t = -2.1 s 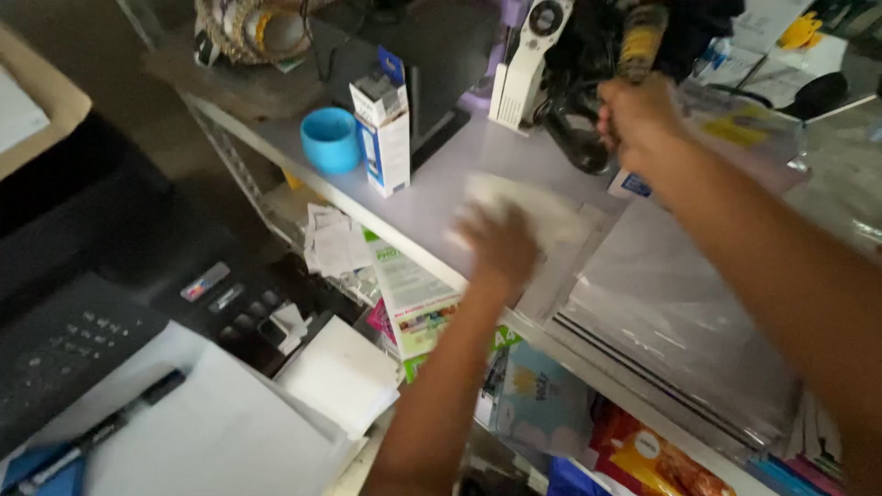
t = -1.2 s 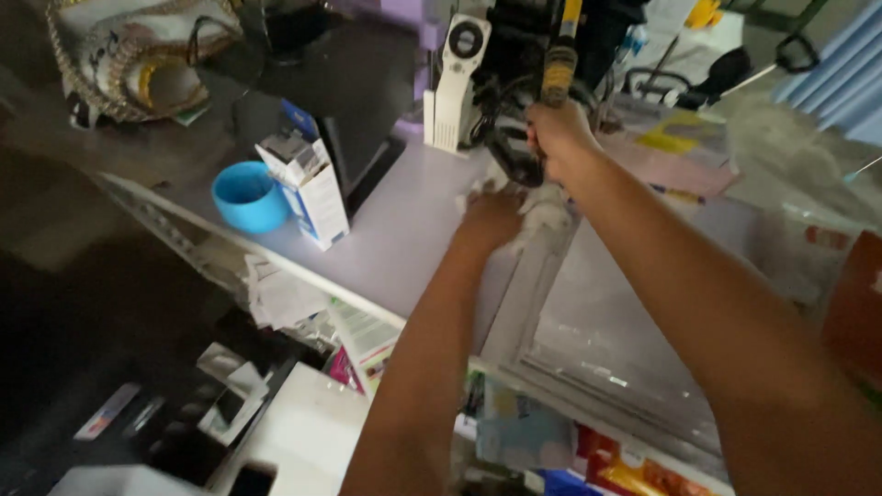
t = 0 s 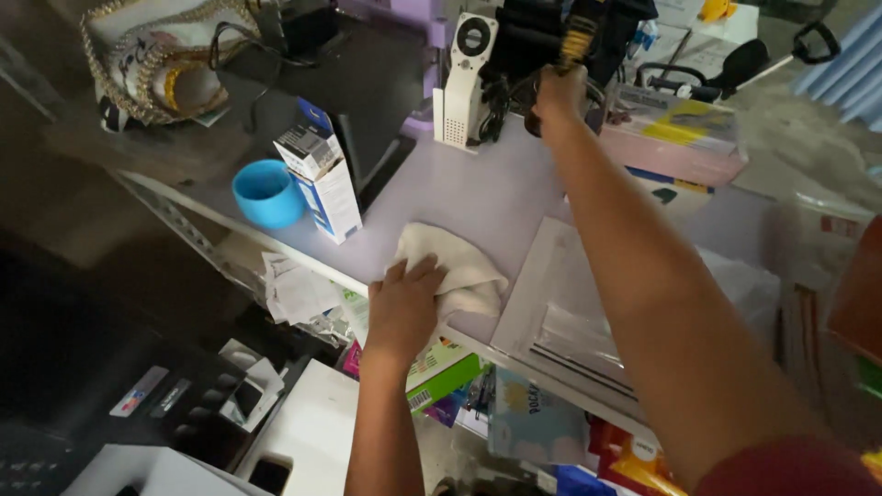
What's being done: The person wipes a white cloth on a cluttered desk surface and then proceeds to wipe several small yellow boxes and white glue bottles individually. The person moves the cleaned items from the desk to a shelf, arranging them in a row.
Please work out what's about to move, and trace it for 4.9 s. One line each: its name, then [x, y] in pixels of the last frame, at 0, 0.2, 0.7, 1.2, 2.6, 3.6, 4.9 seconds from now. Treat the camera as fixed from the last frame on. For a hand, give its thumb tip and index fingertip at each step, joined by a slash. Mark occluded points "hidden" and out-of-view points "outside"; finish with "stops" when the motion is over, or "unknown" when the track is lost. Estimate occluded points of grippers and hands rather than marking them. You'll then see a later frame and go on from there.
white cloth: [455, 269] [460, 264] [495, 261] [515, 264] [450, 402] outside outside
black tool with yellow spring handle: [568, 62] [557, 85] [565, 84] [553, 107] [552, 251] hidden hidden
left hand: [432, 294]/[443, 270] [436, 290]/[450, 264] [473, 279]/[484, 258] [489, 277]/[504, 256] [436, 462]/[459, 419] outside outside
right hand: [547, 62]/[533, 76] [540, 91]/[540, 93] [545, 100]/[563, 96] [529, 115]/[530, 128] outside/[564, 407] outside outside

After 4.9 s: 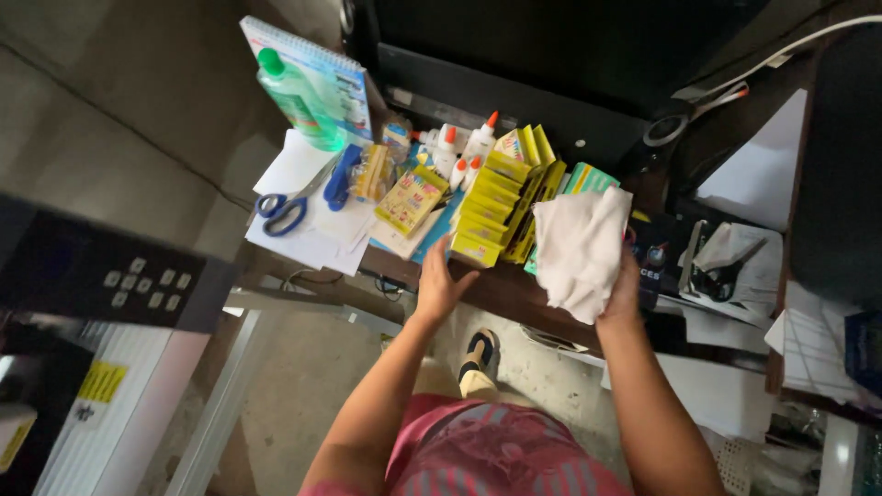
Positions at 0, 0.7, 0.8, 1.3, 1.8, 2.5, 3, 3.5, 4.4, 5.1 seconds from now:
white cloth: [582, 251] [531, 265] [533, 262] [518, 180] [499, 159] [521, 167] [499, 128] [505, 137] [692, 149] [582, 153]
yellow crayon box: [475, 251] [491, 252] [491, 262] [485, 208] [472, 188] [478, 170] [479, 195] [483, 216] hidden hidden
yellow crayon box: [411, 201] [411, 201] [411, 201] [411, 201] [411, 201] [411, 201] [411, 201] [411, 201] [411, 201] [396, 157]
left hand: [473, 273]/[444, 235] [492, 269]/[475, 239] [490, 269]/[474, 243] [501, 228]/[488, 200] [485, 204]/[468, 166] [465, 171]/[450, 142] [473, 180]/[498, 180] [472, 190]/[504, 199] [592, 234]/[582, 186] [431, 190]/[425, 172]
right hand: [620, 238]/[591, 221] [553, 254]/[534, 244] [557, 252]/[537, 240] [511, 193]/[535, 167] [503, 171]/[517, 151] [522, 154]/[501, 167] [490, 162]/[487, 148] [523, 128]/[508, 128] [751, 168]/[717, 127] [627, 144]/[596, 130]

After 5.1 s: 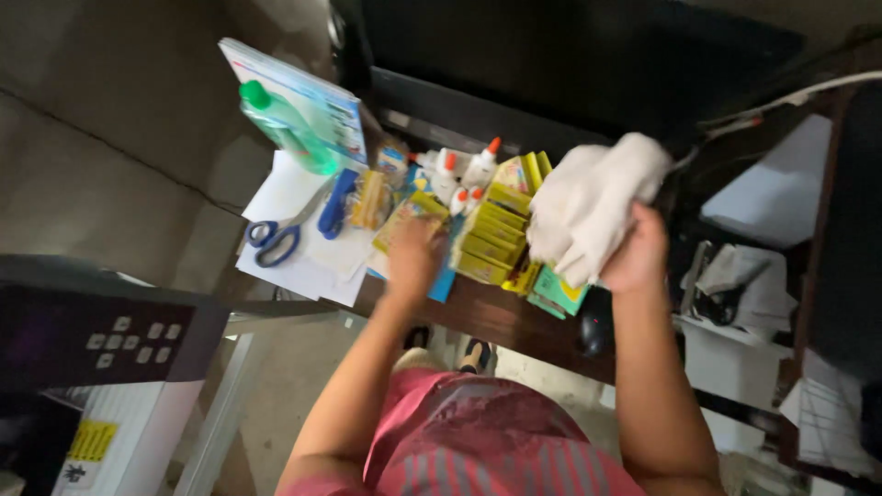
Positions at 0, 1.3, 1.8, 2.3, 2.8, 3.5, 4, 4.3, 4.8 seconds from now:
white cloth: [593, 207] [444, 152] [425, 173] [414, 153] [430, 212] [452, 220] [731, 252] [683, 254] [577, 258]
yellow crayon box: [411, 220] [389, 242] [396, 249] [381, 232] [409, 235] [460, 178] [631, 277] [639, 273] [637, 273]
yellow crayon box: [478, 269] [478, 269] [478, 269] [478, 269] [478, 269] [478, 269] [478, 269] [478, 269] [502, 307]
left hand: [440, 239]/[433, 221] [423, 244]/[410, 210] [436, 249]/[415, 211] [420, 238]/[404, 203] [402, 210]/[417, 193] [463, 222]/[433, 192] [606, 308]/[609, 254] [613, 296]/[607, 250] [497, 301]/[496, 287]
right hand: [637, 200]/[606, 184] [437, 187]/[436, 157] [435, 181]/[439, 175] [428, 181]/[429, 154] [452, 209]/[439, 206] [472, 236]/[468, 221] [760, 243]/[771, 236] [718, 249]/[720, 238] [600, 246]/[598, 233]

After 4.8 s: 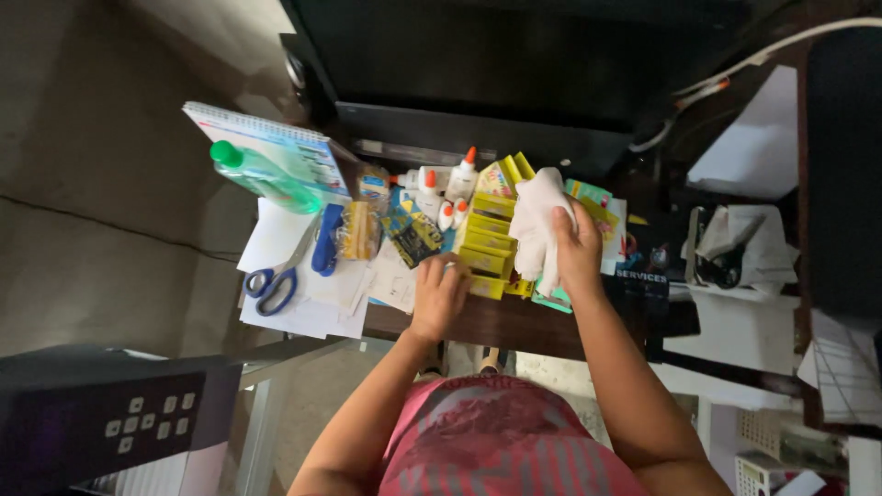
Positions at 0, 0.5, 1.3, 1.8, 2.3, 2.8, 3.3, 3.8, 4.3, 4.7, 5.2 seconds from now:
white cloth: [539, 225] [422, 185] [381, 153] [416, 192] [475, 157] [448, 172] [425, 180] [448, 182] [698, 205] [638, 226] [544, 204]
yellow crayon box: [482, 285] [427, 247] [396, 223] [382, 173] [417, 178] [410, 193] [383, 190] [421, 241] [573, 239] [594, 218] [584, 208]
left hand: [468, 277]/[463, 263] [403, 213]/[400, 208] [363, 205]/[370, 182] [352, 190]/[362, 163] [410, 198]/[384, 173] [416, 203]/[434, 192] [434, 216]/[374, 184] [425, 257]/[428, 226] [556, 222]/[546, 202] [565, 216]/[558, 181] [458, 247]/[455, 238]
right hand: [558, 209]/[557, 197] [424, 222]/[421, 211] [394, 178]/[389, 180] [405, 228]/[416, 197] [484, 150]/[472, 153] [448, 192]/[453, 177] [428, 185]/[424, 171] [444, 170]/[441, 188] [699, 189]/[720, 181] [637, 214]/[652, 205] [537, 202]/[548, 189]

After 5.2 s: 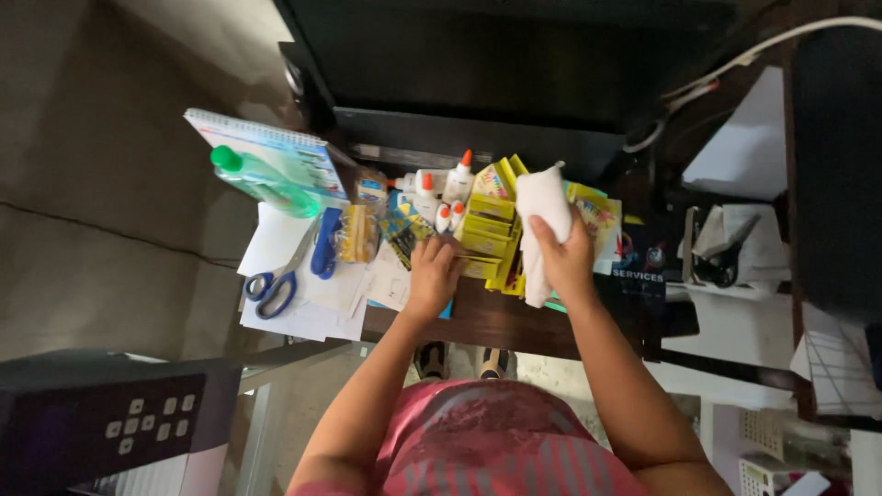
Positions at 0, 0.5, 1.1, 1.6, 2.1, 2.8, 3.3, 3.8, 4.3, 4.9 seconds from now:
white cloth: [543, 220] [492, 179] [415, 216] [404, 202] [421, 186] [412, 164] [432, 179] [569, 263] [641, 257] [619, 221]
yellow crayon box: [478, 267] [444, 247] [420, 258] [400, 267] [377, 231] [393, 268] [398, 271] [529, 225] [650, 243] [588, 253]
yellow crayon box: [484, 245] [484, 245] [484, 245] [484, 245] [484, 245] [484, 245] [484, 245] [484, 245] [484, 245] [486, 270]
left hand: [459, 261]/[457, 252] [445, 258]/[433, 216] [444, 246]/[441, 229] [417, 232]/[406, 206] [419, 225]/[402, 203] [417, 244]/[404, 219] [400, 239]/[407, 214] [504, 214]/[481, 180] [611, 258]/[598, 198] [464, 259]/[463, 252]
right hand: [536, 219]/[547, 205] [481, 192]/[479, 184] [408, 226]/[409, 209] [427, 215]/[419, 187] [430, 202]/[434, 192] [424, 177]/[421, 161] [427, 214]/[418, 217] [597, 260]/[579, 247] [638, 260]/[640, 245] [617, 245]/[624, 222]

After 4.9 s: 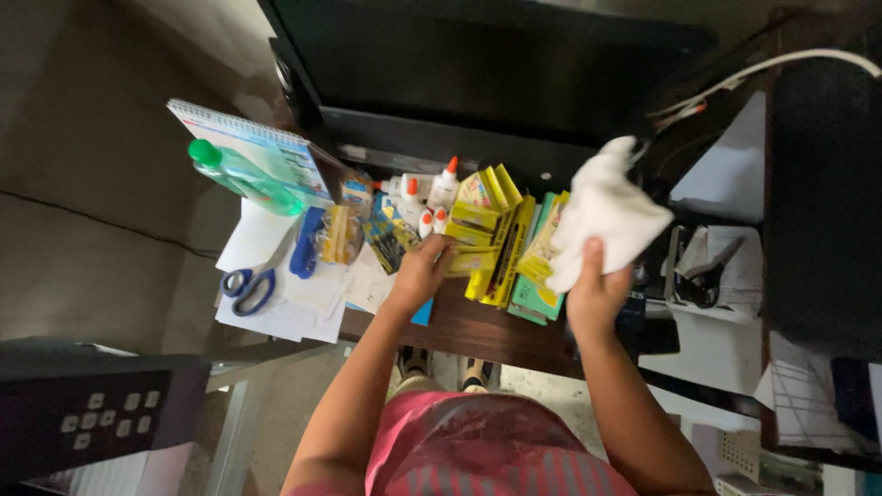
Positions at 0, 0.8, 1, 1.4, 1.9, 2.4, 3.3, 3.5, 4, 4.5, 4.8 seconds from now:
white cloth: [604, 214] [450, 168] [412, 186] [413, 191] [466, 176] [520, 136] [436, 187] [435, 164] [630, 167] [672, 214] [694, 197]
yellow crayon box: [471, 259] [440, 238] [435, 247] [435, 238] [435, 224] [440, 223] [420, 240] [427, 238] [535, 220] [600, 192] [584, 217]
left hand: [451, 249]/[450, 242] [441, 228]/[433, 195] [439, 231]/[434, 212] [442, 236]/[441, 220] [439, 224]/[431, 196] [434, 220]/[417, 184] [391, 206]/[394, 183] [422, 215]/[429, 193] [541, 207]/[521, 166] [602, 200]/[577, 155] [468, 224]/[469, 215]
right hand: [601, 237]/[609, 216] [459, 202]/[461, 180] [427, 205]/[429, 195] [423, 216]/[416, 199] [467, 200]/[469, 186] [539, 141]/[533, 144] [440, 201]/[426, 200] [446, 169]/[419, 184] [639, 177]/[650, 169] [686, 221]/[688, 208] [708, 213]/[716, 192]

